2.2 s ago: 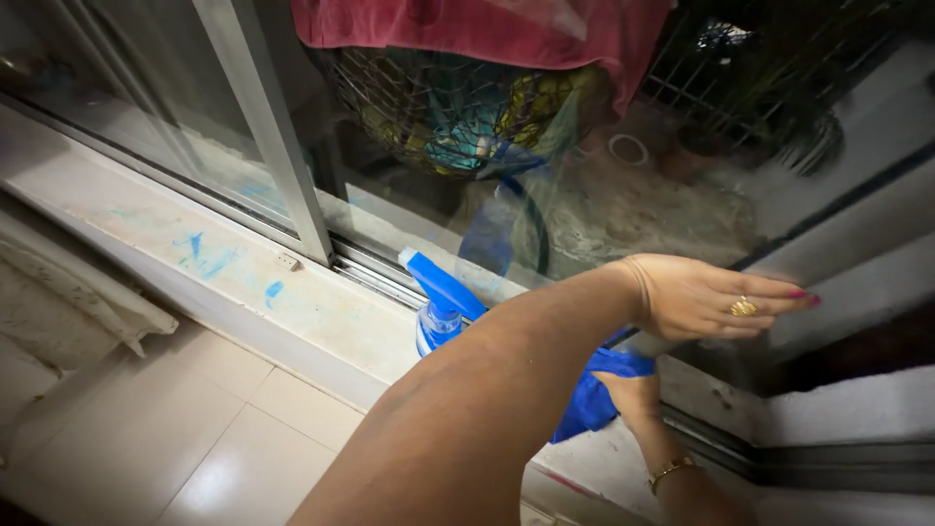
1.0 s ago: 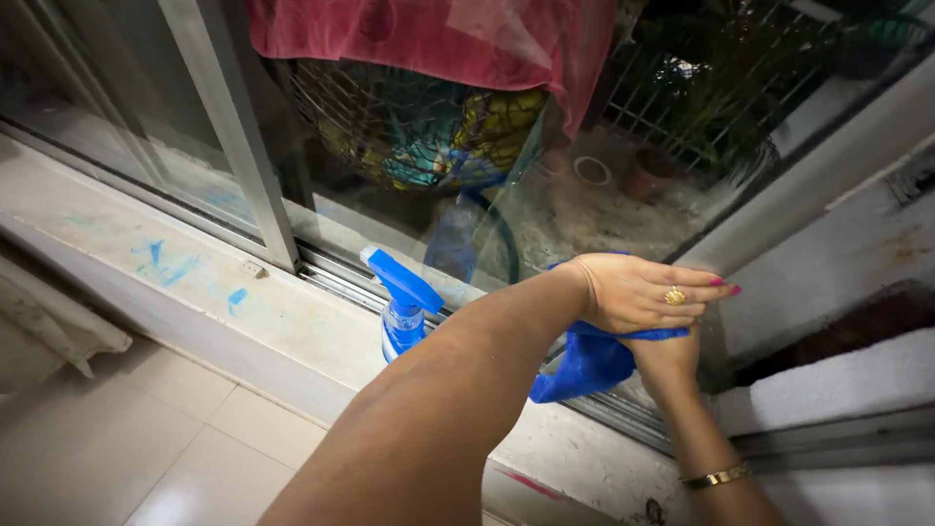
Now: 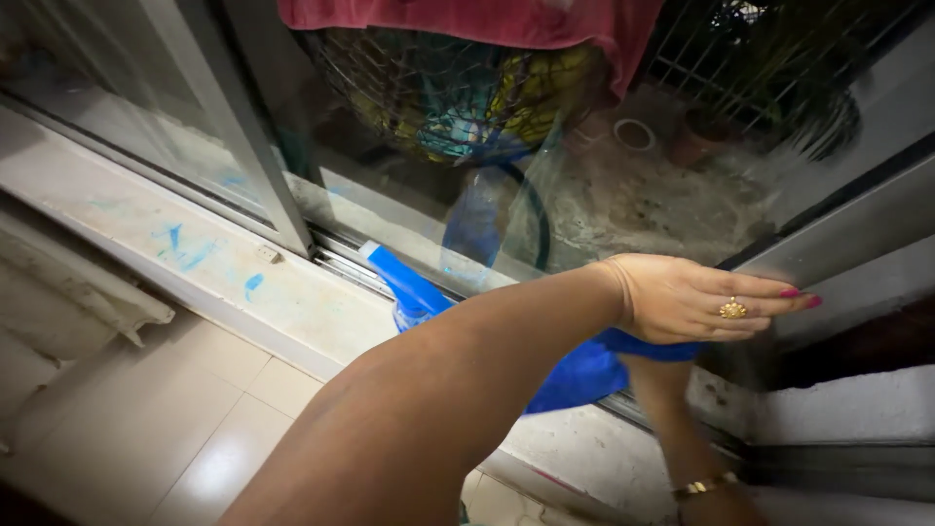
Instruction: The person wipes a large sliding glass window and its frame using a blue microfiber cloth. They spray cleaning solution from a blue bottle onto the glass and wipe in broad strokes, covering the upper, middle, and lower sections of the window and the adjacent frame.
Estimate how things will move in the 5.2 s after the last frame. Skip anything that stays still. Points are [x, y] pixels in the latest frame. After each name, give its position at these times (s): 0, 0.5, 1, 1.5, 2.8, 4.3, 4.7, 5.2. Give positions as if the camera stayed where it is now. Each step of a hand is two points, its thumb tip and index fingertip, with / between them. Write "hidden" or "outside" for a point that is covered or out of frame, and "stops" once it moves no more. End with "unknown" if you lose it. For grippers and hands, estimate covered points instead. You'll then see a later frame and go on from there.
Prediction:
blue microfiber cloth: [587, 373] [622, 359] [594, 381] [757, 333] outside outside outside outside
sliding glass window panel: [533, 161] [545, 134] [556, 105] outside outside outside stops
left hand: [717, 315]/[753, 297] [707, 328]/[745, 314] [719, 324]/[770, 312] [724, 307]/[794, 290] outside unknown
right hand: [615, 333]/[643, 305] [639, 327]/[668, 305] [602, 359]/[625, 341] [756, 326]/[797, 273] outside unknown

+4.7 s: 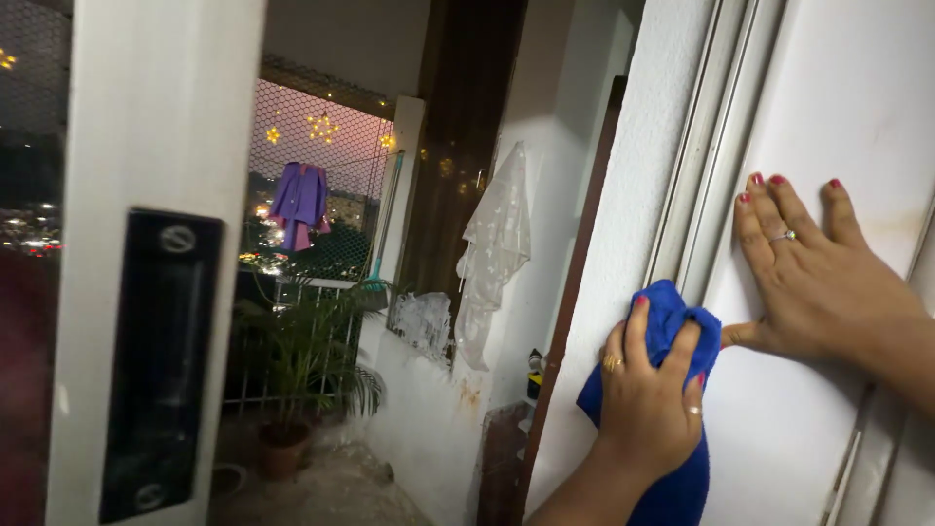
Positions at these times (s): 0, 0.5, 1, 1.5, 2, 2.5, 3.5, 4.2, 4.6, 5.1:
blue microfiber cloth: [665, 383] [664, 370] [669, 370] [644, 447] [623, 477] [613, 524] outside [608, 469] [639, 407] [630, 410]
left hand: [703, 370]/[700, 307] [708, 362]/[701, 300] [710, 322]/[700, 260] [682, 409]/[670, 349] [662, 461]/[651, 404] [651, 488]/[638, 428] outside/[638, 480] [647, 485]/[635, 423] [670, 378]/[662, 320] [663, 389]/[655, 333]
right hand: [714, 329]/[752, 194] [707, 344]/[746, 202] [718, 357]/[739, 220] [683, 392]/[723, 236] [657, 431]/[703, 286] [646, 457]/[689, 304] [654, 471]/[701, 311] [651, 432]/[693, 298] [689, 394]/[689, 310] [683, 398]/[686, 310]

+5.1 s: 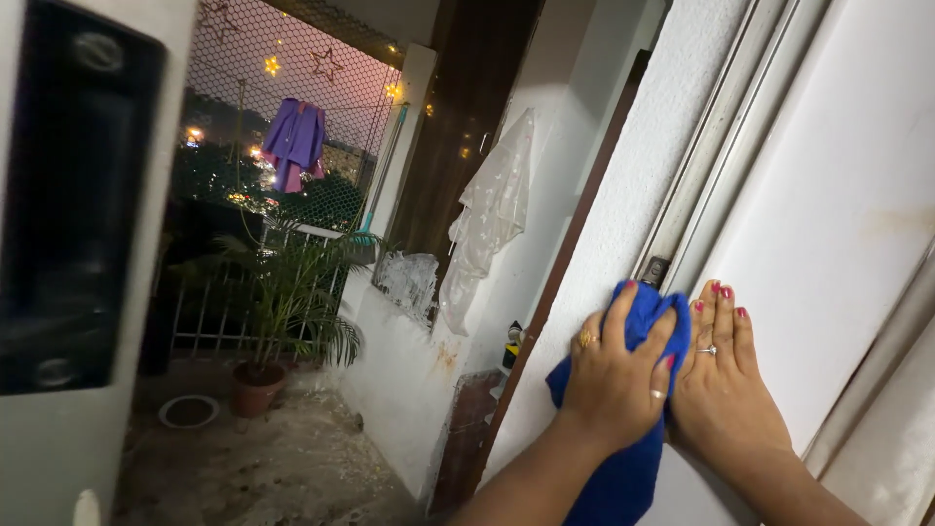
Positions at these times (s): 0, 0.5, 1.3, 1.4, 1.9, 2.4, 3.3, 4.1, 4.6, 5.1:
blue microfiber cloth: [628, 387] [585, 478] [585, 497] [599, 497] [611, 490] outside outside outside outside outside
left hand: [662, 373]/[665, 321] [625, 457]/[628, 405] [629, 492]/[622, 438] [635, 495]/[633, 444] [653, 496]/[650, 444] outside outside/[606, 525] outside outside outside
right hand: [676, 383]/[696, 305] [642, 405]/[707, 302] [635, 445]/[715, 319] [634, 454]/[713, 325] [637, 479]/[719, 334] [650, 502]/[744, 347] [642, 502]/[700, 361] outside/[629, 463] outside outside

